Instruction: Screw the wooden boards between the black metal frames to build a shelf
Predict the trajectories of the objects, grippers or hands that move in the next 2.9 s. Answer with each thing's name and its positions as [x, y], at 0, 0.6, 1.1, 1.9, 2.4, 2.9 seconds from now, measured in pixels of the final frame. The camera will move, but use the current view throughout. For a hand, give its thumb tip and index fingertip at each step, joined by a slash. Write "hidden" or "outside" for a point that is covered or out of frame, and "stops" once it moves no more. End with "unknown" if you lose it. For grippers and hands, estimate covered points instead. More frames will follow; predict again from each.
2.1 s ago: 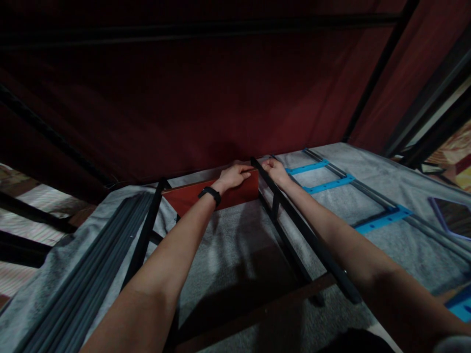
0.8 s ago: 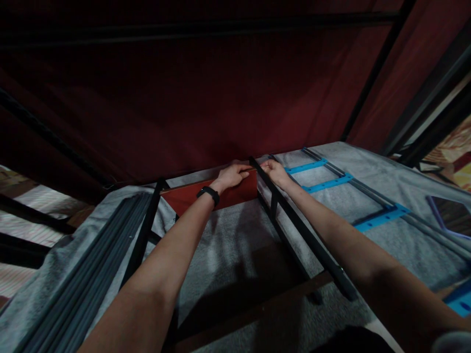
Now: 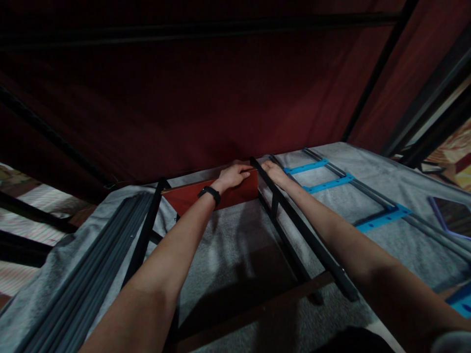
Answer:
red-brown wooden board: [213, 193] [214, 193] [213, 193] [214, 196] [203, 199] [205, 201]
left hand: [249, 175]/[252, 169] [250, 175]/[253, 169] [250, 175]/[253, 169] [196, 182]/[203, 170] [163, 222]/[167, 221] [171, 226]/[178, 223]
right hand: [261, 165]/[263, 171] [261, 166]/[263, 173] [260, 166]/[263, 172] [266, 169]/[264, 166] [242, 183]/[237, 174] [244, 186]/[237, 175]

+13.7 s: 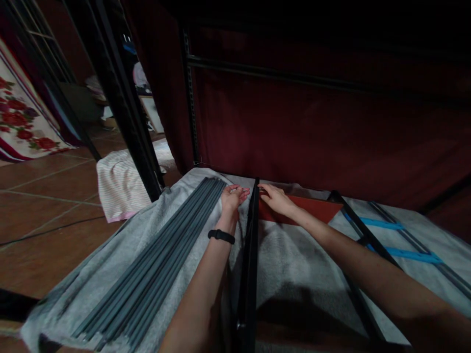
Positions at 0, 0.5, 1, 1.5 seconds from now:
left hand: [242, 187]/[238, 187] [247, 188]/[244, 187] [251, 186]/[246, 187] [253, 189]/[248, 191]

